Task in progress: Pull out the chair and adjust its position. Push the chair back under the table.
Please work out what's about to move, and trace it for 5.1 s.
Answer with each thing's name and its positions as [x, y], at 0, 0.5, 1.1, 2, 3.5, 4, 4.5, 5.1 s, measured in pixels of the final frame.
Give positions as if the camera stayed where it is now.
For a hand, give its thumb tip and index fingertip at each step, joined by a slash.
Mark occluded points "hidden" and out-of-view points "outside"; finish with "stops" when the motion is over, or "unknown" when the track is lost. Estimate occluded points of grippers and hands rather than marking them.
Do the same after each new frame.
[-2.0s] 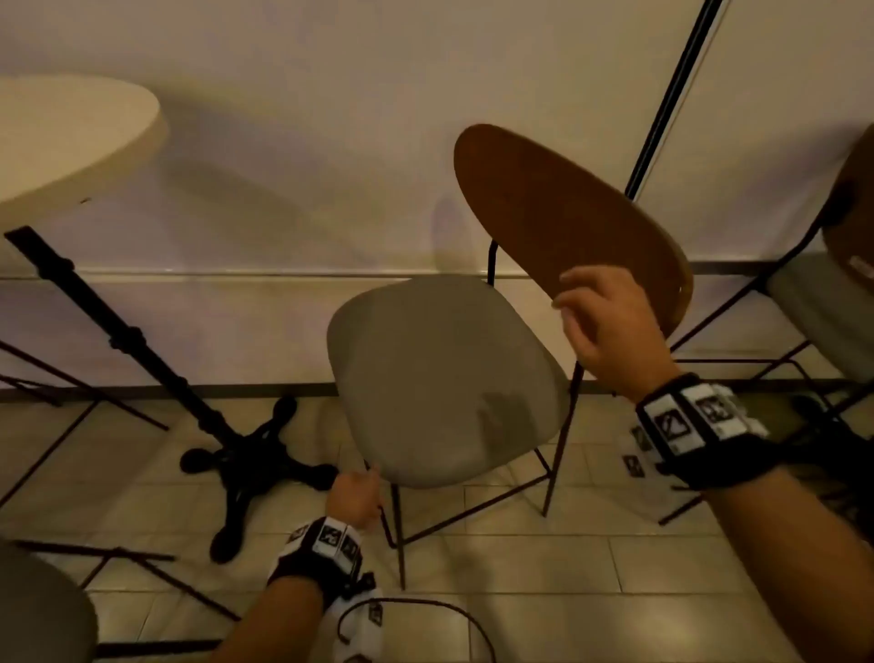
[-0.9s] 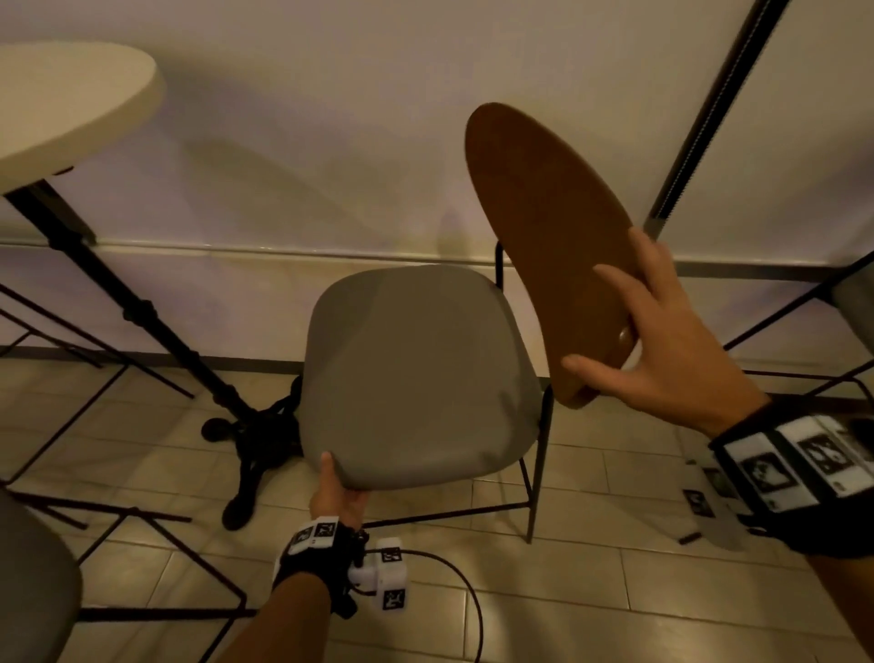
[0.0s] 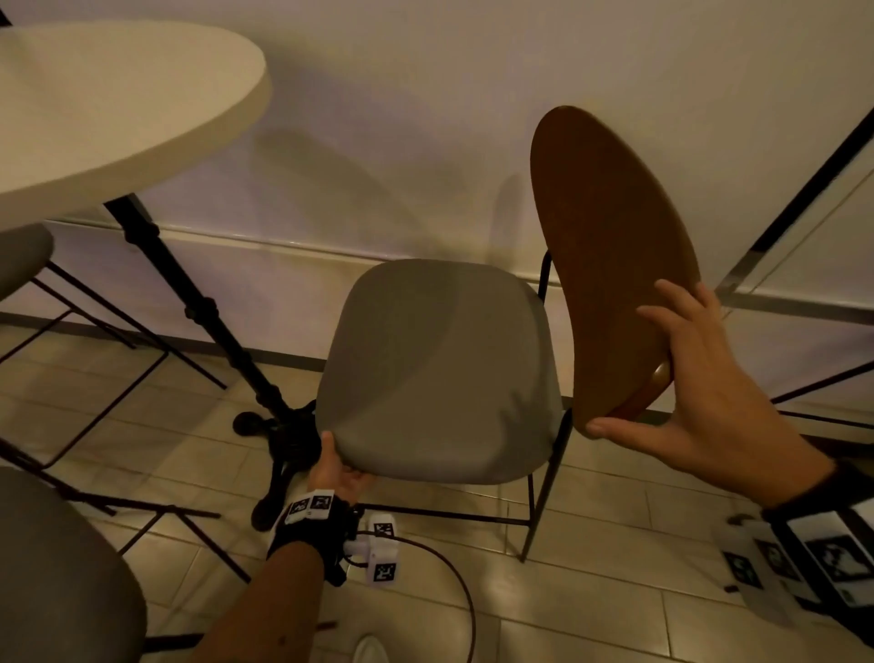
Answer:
bar chair with grey seat and wooden back: [457, 366] [404, 343] [388, 341] [381, 345] [365, 358] stops
left hand: [335, 429]/[350, 440] [306, 405]/[314, 417] [296, 399]/[298, 413] [279, 390]/[278, 411] outside unknown
right hand: [588, 435]/[626, 314] [506, 395]/[559, 279] [462, 388]/[531, 265] [420, 385]/[489, 282] outside unknown

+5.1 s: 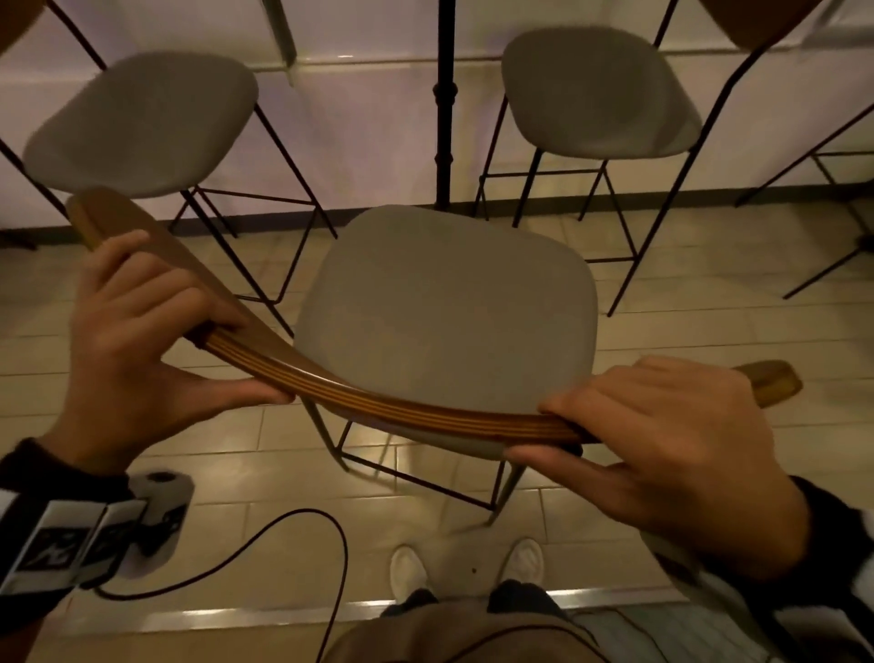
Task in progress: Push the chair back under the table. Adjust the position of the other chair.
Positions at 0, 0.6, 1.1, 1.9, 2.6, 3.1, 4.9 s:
bar chair with grey seat and wooden back: [444, 342] [463, 295] [461, 275] [462, 280] [454, 272] [452, 254] [452, 254]
bar chair with grey seat and wooden back: [139, 126] [139, 126] [139, 126] [139, 126] [139, 126] [139, 126] [161, 153]
left hand: [295, 377]/[239, 323] [426, 290]/[347, 272] [445, 225]/[368, 215] [463, 235]/[381, 229] [427, 217]/[356, 211] [328, 230]/[270, 179] outside
right hand: [516, 453]/[552, 430] [637, 306]/[638, 290] [630, 227]/[609, 211] [614, 232]/[619, 216] [570, 219]/[583, 204] [447, 244]/[441, 230] [209, 165]/[215, 184]

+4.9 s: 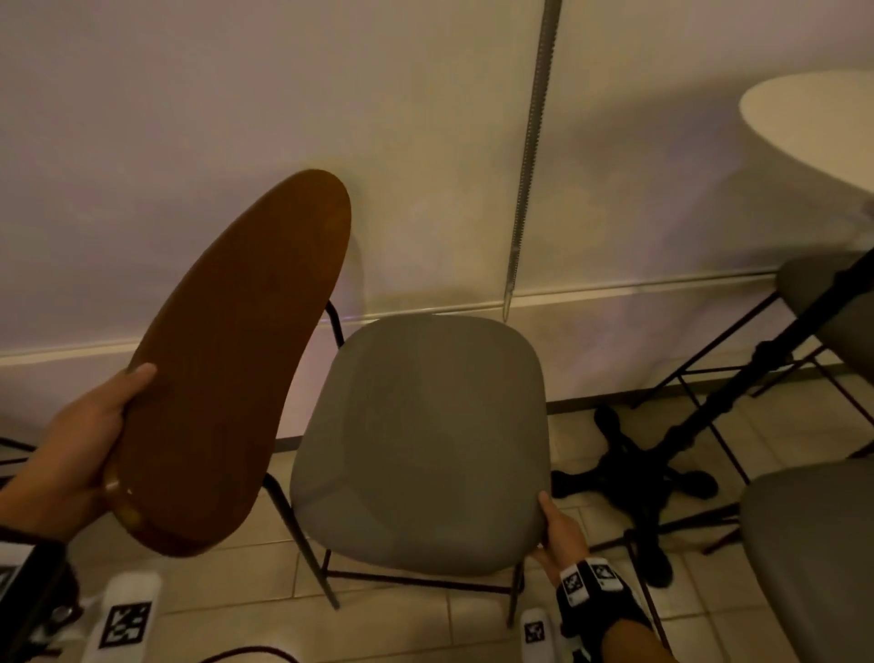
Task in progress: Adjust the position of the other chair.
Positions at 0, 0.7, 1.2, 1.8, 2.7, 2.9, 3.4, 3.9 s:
bar chair with grey seat and wooden back: [410, 437] [494, 420] [510, 402] [520, 398] [520, 394] [517, 389] stops
left hand: [132, 377]/[150, 383] [315, 374]/[315, 359] [355, 349]/[349, 335] [374, 331]/[369, 322] [373, 329]/[368, 320] [380, 318]/[376, 312] [389, 312]/[377, 307] outside
right hand: [536, 491]/[522, 502] [618, 436]/[615, 459] [629, 433]/[628, 454] [637, 430]/[635, 449] [638, 428]/[635, 446] [635, 417]/[629, 438] [639, 427]/[654, 426] outside

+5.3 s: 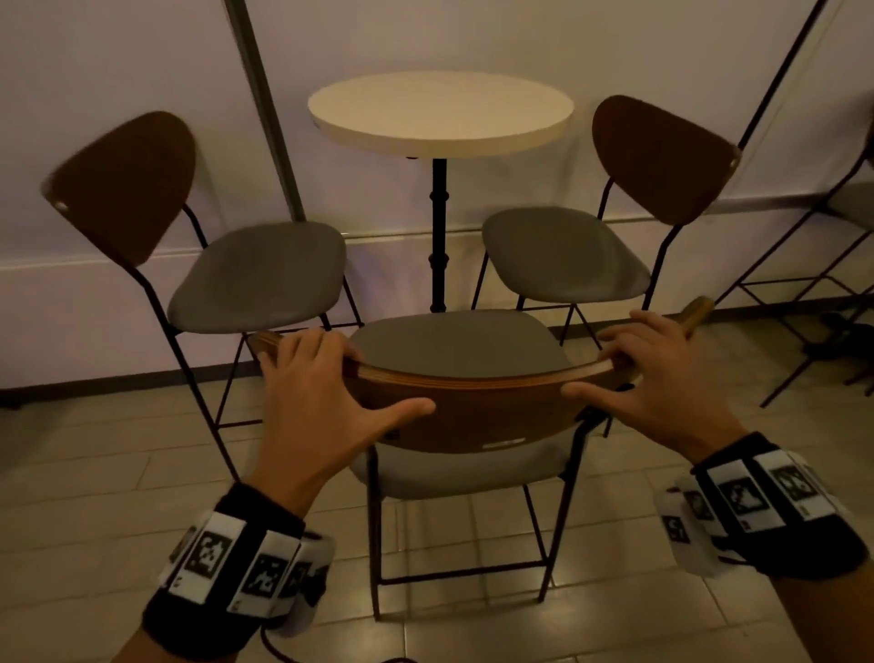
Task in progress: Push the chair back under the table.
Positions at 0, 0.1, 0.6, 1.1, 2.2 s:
bar chair with grey seat and wooden back: [467, 410] [469, 410] [462, 398] [453, 404] [500, 351]
left hand: [428, 404]/[364, 370] [436, 393]/[364, 370] [420, 363]/[355, 350] [407, 378]/[344, 368] [616, 318]/[624, 321]
right hand: [568, 387]/[593, 368] [571, 390]/[593, 368] [548, 363]/[574, 342] [537, 376]/[567, 354] [763, 199]/[760, 190]

